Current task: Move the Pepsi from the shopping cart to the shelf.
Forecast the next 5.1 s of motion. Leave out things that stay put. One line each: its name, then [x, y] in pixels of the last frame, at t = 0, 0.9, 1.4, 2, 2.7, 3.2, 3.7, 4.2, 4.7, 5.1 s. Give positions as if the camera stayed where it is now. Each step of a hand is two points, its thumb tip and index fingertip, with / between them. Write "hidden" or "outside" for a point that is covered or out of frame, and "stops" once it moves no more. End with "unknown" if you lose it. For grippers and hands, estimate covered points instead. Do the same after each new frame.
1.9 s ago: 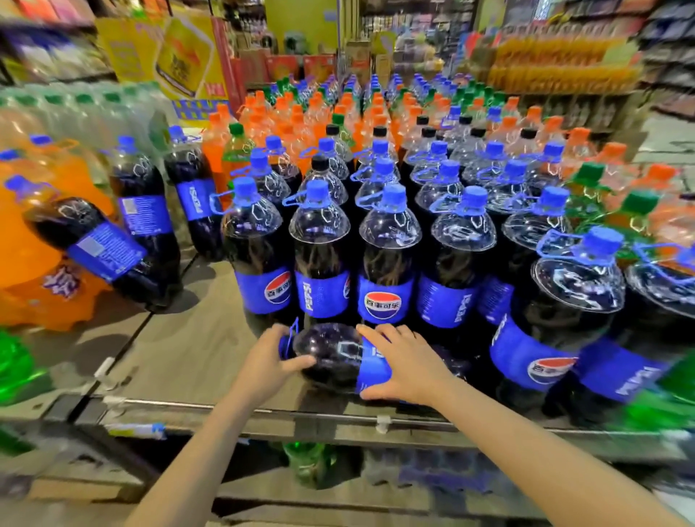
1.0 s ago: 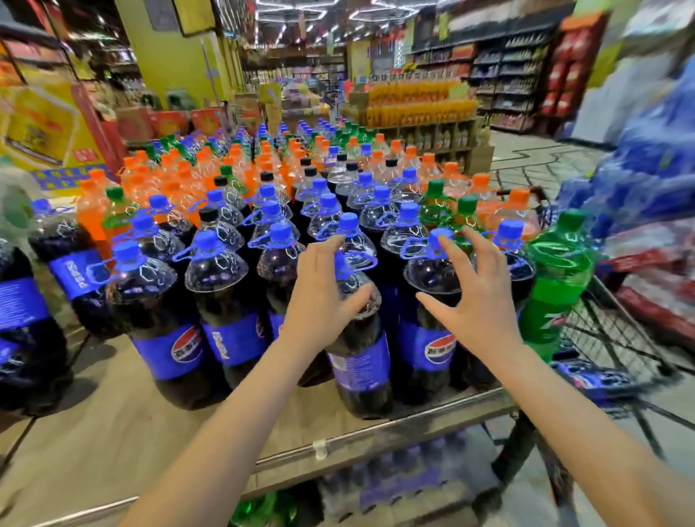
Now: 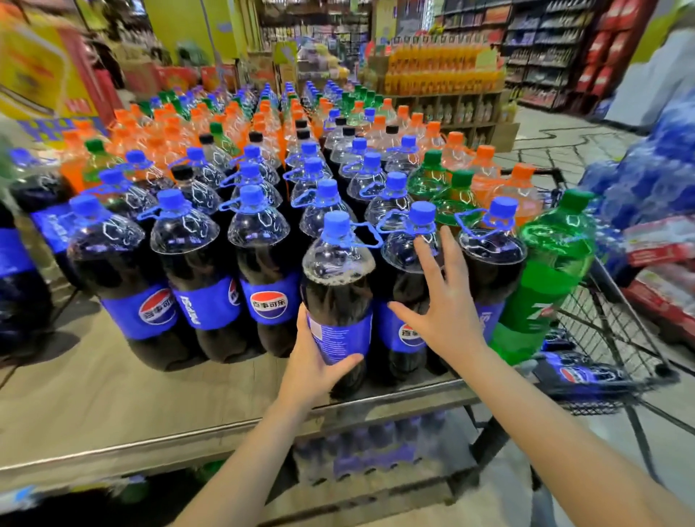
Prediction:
large Pepsi bottle: [581, 377] [581, 377] [581, 377] [581, 377] [581, 377] [581, 377] [567, 383] [566, 389] [573, 372] [580, 352]
left hand: [365, 355]/[308, 299] [383, 526]/[361, 473] outside outside/[660, 470] [616, 378]/[583, 365] [598, 364]/[570, 364] [554, 392]/[525, 363] [556, 397]/[526, 369] [568, 373]/[538, 344] [589, 360]/[551, 328]
right hand: [394, 298]/[422, 236] outside/[474, 482] outside outside outside/[688, 359] [646, 349]/[622, 327] [595, 380]/[569, 356] [593, 394]/[564, 366] [597, 387]/[568, 358] [603, 369]/[572, 338]

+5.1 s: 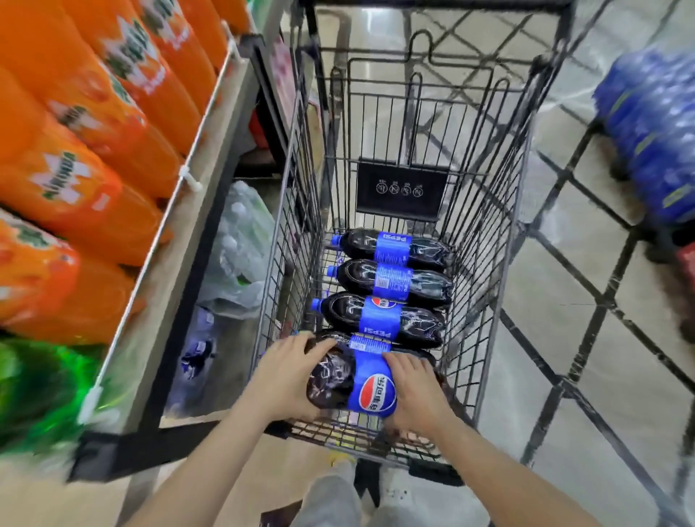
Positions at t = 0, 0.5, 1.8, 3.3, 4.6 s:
large Pepsi bottle: [368, 382] [344, 432] outside outside outside
left hand: [327, 415]/[331, 341] [280, 518]/[267, 390] outside outside outside
right hand: [379, 419]/[384, 354] [383, 493]/[365, 382] outside outside outside

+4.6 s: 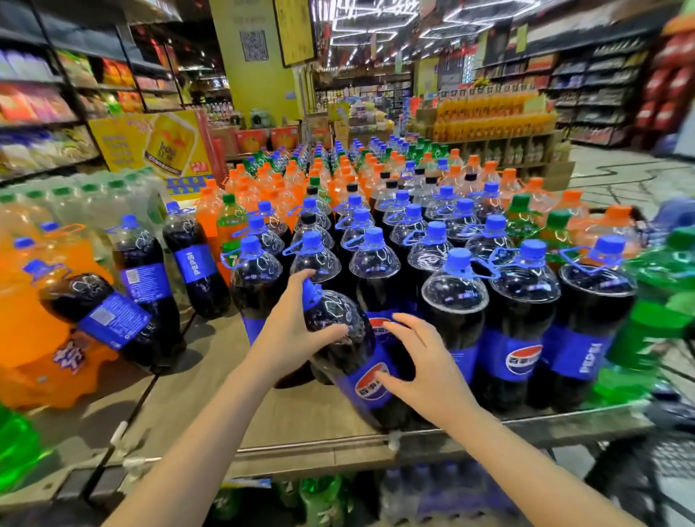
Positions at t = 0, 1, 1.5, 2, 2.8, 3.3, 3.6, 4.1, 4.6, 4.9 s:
large Pepsi bottle: [356, 361] [384, 347] [383, 344] [386, 358] stops
large Pepsi bottle: [660, 414] [660, 414] [660, 414] [660, 414] [660, 414] [660, 414] [660, 414] [660, 414] [651, 403] [640, 421]
left hand: [346, 327]/[313, 270] [405, 385]/[345, 314] [401, 392]/[354, 335] [453, 486]/[433, 438] outside outside outside outside/[690, 386] [647, 420]/[611, 391] [635, 433]/[597, 403]
right hand: [377, 375]/[383, 320] [437, 344]/[450, 277] [444, 367]/[464, 313] [530, 506]/[525, 455] outside outside outside outside outside/[674, 383] [681, 433]/[661, 401]

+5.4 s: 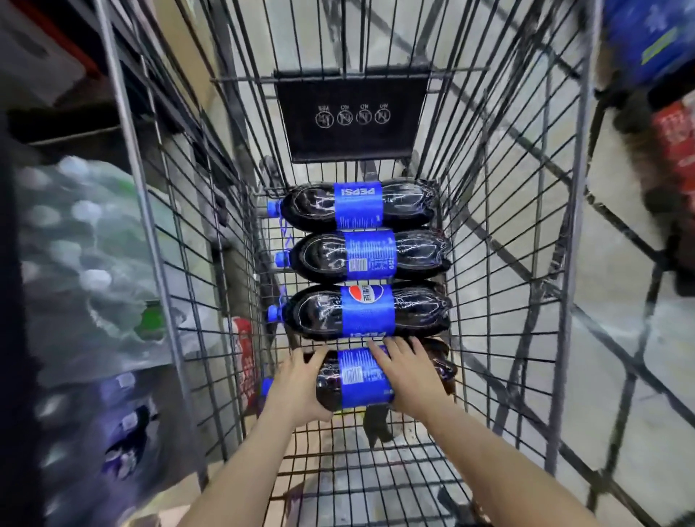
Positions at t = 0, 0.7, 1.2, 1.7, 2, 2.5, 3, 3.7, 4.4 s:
large Pepsi bottle: [362, 377] [378, 398] outside outside outside outside outside outside hidden
left hand: [331, 415]/[324, 344] [346, 452]/[331, 359] outside outside outside outside outside outside unknown
right hand: [385, 399]/[369, 336] [404, 441]/[395, 360] outside outside outside outside outside outside unknown

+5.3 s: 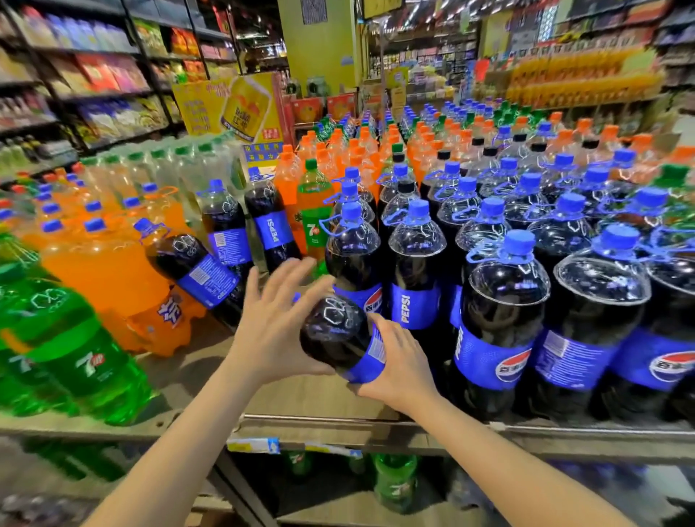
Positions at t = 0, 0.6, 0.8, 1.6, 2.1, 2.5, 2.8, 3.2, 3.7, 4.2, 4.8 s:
large Pepsi bottle: [350, 341] [390, 349] [410, 340] [420, 327] [419, 333] stops
left hand: [341, 369]/[329, 278] [389, 340]/[336, 249] [425, 337]/[395, 235] [434, 386]/[387, 299] [427, 400]/[393, 329] [440, 522]/[424, 473] outside outside outside outside outside
right hand: [347, 386]/[370, 311] [423, 354]/[435, 296] [484, 319]/[510, 259] [472, 320]/[507, 259] [486, 372]/[526, 307] outside/[528, 488] outside outside outside outside outside

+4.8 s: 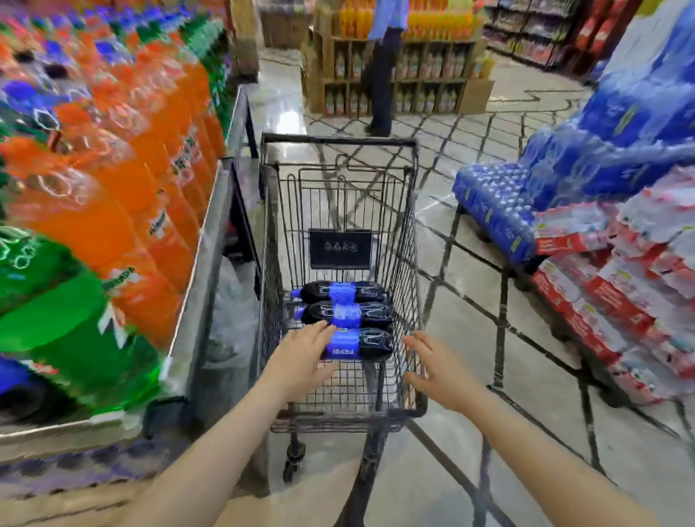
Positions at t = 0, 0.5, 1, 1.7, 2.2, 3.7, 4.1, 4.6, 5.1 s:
large Pepsi bottle: [343, 343] [343, 343] [341, 339] [345, 354] [349, 331] outside outside outside outside
left hand: [338, 360]/[333, 322] [321, 328]/[311, 302] [313, 354]/[312, 329] [325, 368]/[314, 339] [323, 355]/[315, 311] outside outside outside outside
right hand: [402, 371]/[402, 332] [372, 323]/[369, 295] [355, 342]/[356, 321] [356, 364]/[346, 332] [367, 360]/[360, 319] outside outside outside outside

